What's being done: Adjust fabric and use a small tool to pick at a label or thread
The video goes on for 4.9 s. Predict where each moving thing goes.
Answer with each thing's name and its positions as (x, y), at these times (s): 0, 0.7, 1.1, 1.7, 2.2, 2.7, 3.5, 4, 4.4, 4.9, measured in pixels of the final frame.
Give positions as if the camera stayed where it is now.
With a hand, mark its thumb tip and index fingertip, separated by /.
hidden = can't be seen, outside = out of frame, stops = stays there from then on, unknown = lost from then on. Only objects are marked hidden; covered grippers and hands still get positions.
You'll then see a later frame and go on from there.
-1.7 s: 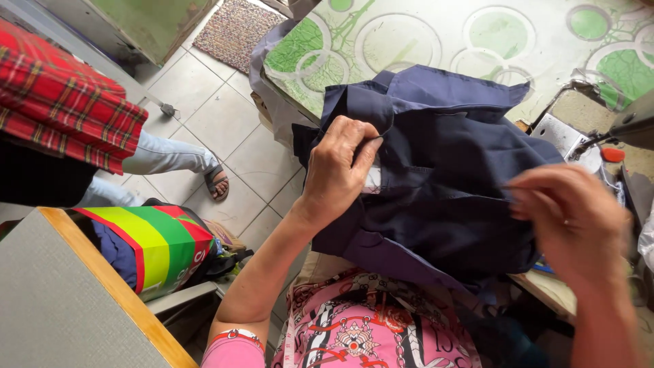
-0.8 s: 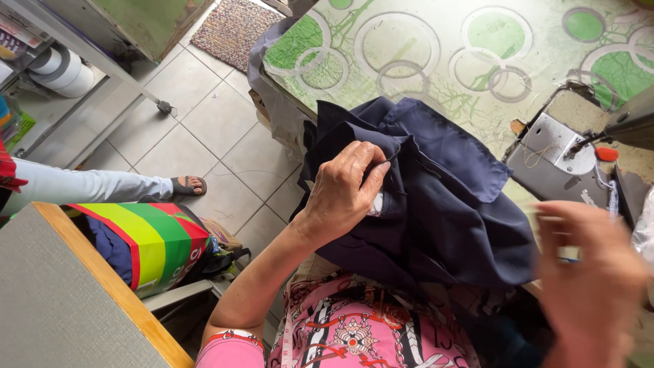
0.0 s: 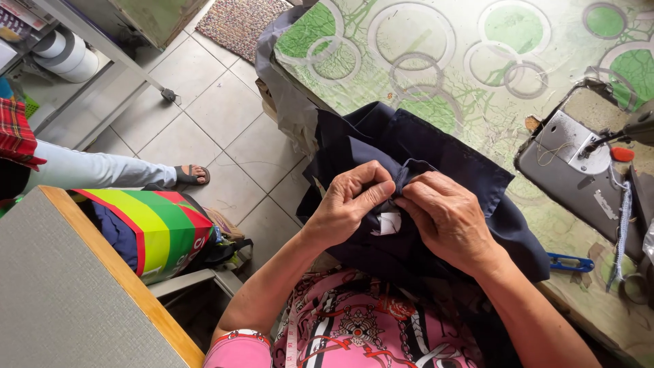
navy blue garment with white label: (414, 199) (430, 229) (427, 234) (397, 220) (394, 208) (383, 200) (391, 204) (392, 199) stops
blue thread snips: (564, 263) (564, 263) (564, 263) (548, 262) (479, 244) (434, 222) (437, 218) (461, 228) (451, 233) (445, 228)
left hand: (394, 183)/(392, 196) (393, 198)/(387, 206) (403, 209)/(396, 219) (399, 214)/(398, 214) (416, 217)/(412, 221) (413, 215)/(409, 216) (416, 216)/(415, 218) (414, 215)/(413, 215) (418, 218)/(413, 216) (419, 221)/(411, 218)
right hand: (399, 197)/(401, 201) (562, 266)/(569, 242) (616, 237)/(626, 224) (544, 269)/(551, 255) (481, 258)/(483, 243) (423, 233)/(427, 226) (424, 229)/(428, 222) (428, 224)/(448, 216) (426, 230)/(438, 225) (425, 226)/(436, 216)

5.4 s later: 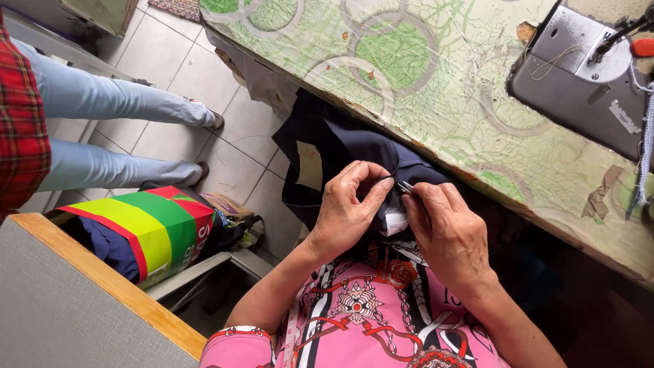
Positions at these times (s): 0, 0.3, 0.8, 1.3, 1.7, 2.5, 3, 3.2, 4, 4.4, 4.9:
navy blue garment with white label: (358, 162) (359, 161) (359, 162) (362, 162) (361, 162) (362, 162) (361, 159) (362, 161) (362, 160) (361, 160) (372, 185)
blue thread snips: (409, 189) (408, 189) (412, 188) (411, 185) (409, 186) (431, 202) (408, 194) (411, 188) (413, 184) (442, 191) (433, 161)
left hand: (389, 179)/(387, 181) (391, 178)/(389, 179) (395, 180)/(392, 183) (398, 181)/(395, 184) (396, 181)/(393, 184) (403, 179)/(401, 175) (398, 178)/(394, 177) (398, 179)/(394, 180) (400, 180)/(398, 181) (394, 175)/(391, 174) (367, 146)/(366, 142)
right hand: (407, 199)/(413, 194) (409, 197)/(412, 194) (410, 196)/(415, 188) (412, 195)/(417, 183) (413, 196)/(415, 186) (413, 199)/(421, 181) (404, 206)/(412, 198) (410, 199)/(416, 192) (415, 196)/(418, 185) (419, 186)/(432, 173) (409, 168)/(419, 158)

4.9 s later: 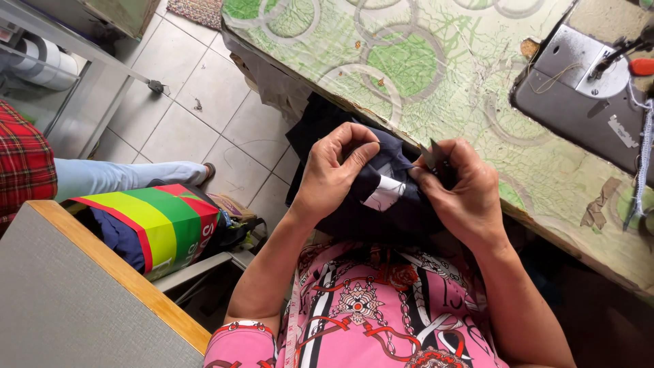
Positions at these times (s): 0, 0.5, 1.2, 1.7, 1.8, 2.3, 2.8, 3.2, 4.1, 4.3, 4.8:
navy blue garment with white label: (380, 184) (369, 182) (358, 186) (362, 184) (364, 184) (358, 182) (355, 181) (352, 171) (365, 178) (366, 174) (364, 195)
blue thread snips: (439, 164) (433, 160) (420, 158) (410, 174) (410, 176) (410, 188) (406, 204) (415, 203) (426, 212) (445, 210) (442, 207)
left hand: (377, 146)/(377, 142) (367, 170)/(355, 149) (366, 165)/(346, 144) (342, 162)/(340, 153) (354, 169)/(347, 149) (366, 170)/(354, 167) (368, 183)/(359, 178) (399, 193)/(397, 178) (367, 154)/(364, 153) (374, 171)/(358, 164) (349, 183)/(348, 183)
right hand: (416, 170)/(426, 160) (406, 160)/(417, 153) (392, 164)/(400, 152) (393, 177)/(400, 161) (394, 179)/(401, 164) (397, 191)/(401, 178) (395, 205)/(401, 199) (393, 203)/(411, 187) (420, 220)/(417, 197) (429, 227)/(429, 203) (432, 219)/(426, 209)

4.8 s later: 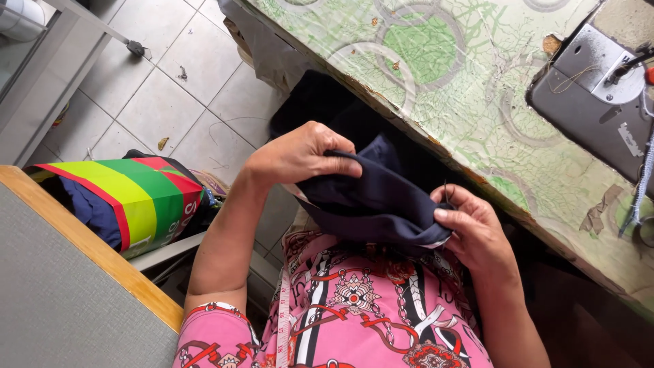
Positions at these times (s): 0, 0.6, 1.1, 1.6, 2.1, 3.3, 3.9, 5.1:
navy blue garment with white label: (368, 184) (371, 187) (359, 162) (366, 168) (369, 170) (354, 159) stops
blue thread snips: (446, 202) (448, 215) (383, 201) (417, 172) (417, 163) (395, 185) (406, 178) (397, 184)
left hand: (356, 171)/(354, 171) (356, 138)/(359, 129) (372, 161)/(355, 115) (373, 150)/(376, 134) (391, 168)/(392, 128) (385, 198)/(387, 144) (394, 179)/(392, 159) (387, 186)/(390, 160)
right hand: (436, 214)/(429, 203) (427, 226)/(433, 206) (366, 203)/(370, 177) (412, 174)/(418, 165) (417, 174)/(413, 173) (387, 192)/(390, 193) (398, 188)/(397, 186) (390, 191)/(390, 190)

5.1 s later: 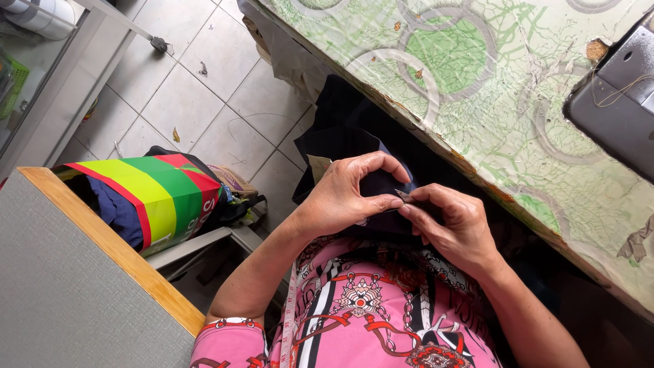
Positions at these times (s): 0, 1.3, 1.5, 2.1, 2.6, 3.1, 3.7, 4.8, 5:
navy blue garment with white label: (373, 179) (382, 180) (382, 181) (379, 180) (378, 181) (380, 181) (372, 174) (398, 184) (389, 175)
blue thread snips: (415, 201) (421, 208) (425, 204) (417, 206) (417, 204) (420, 201) (421, 206) (486, 171) (527, 139)
left hand: (404, 205)/(408, 179) (404, 216)/(414, 167) (408, 219)/(420, 170) (405, 217)/(416, 176) (407, 222)/(416, 172) (406, 221)/(414, 173) (392, 194)/(391, 172) (388, 142)/(396, 134) (354, 82)/(352, 93)
right hand: (406, 209)/(407, 207) (412, 219)/(414, 220) (411, 214)/(412, 215) (404, 211)/(405, 212) (407, 213)/(410, 211) (413, 210)/(413, 210) (407, 200)/(410, 192) (448, 167)/(460, 155) (516, 153)/(520, 127)

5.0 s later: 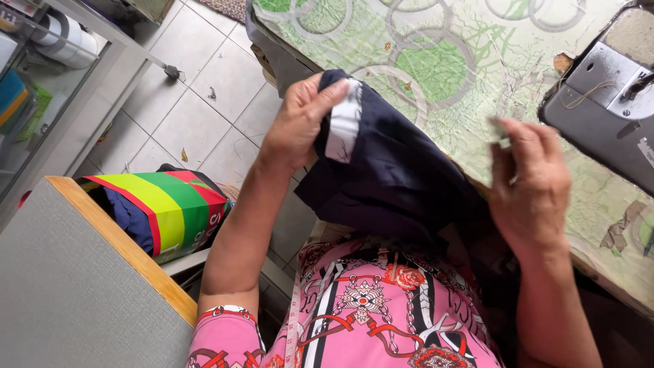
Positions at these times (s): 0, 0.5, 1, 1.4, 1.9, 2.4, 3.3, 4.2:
blue thread snips: (501, 133) (573, 151) (573, 151) (573, 151) (573, 151) (555, 127) (415, 155) (435, 157)
left hand: (350, 88)/(348, 98) (350, 105)/(345, 93) (376, 141)/(355, 79) (383, 139)/(356, 70) (382, 137)/(393, 123) (395, 143)/(399, 113) (397, 148)/(398, 124) (407, 145)/(409, 123)
right hand: (495, 148)/(496, 124) (473, 152)/(470, 135) (409, 140)/(410, 133) (444, 115)/(449, 112) (462, 114)/(461, 101) (567, 140)/(565, 127) (422, 167)/(419, 157) (421, 153)/(430, 138)

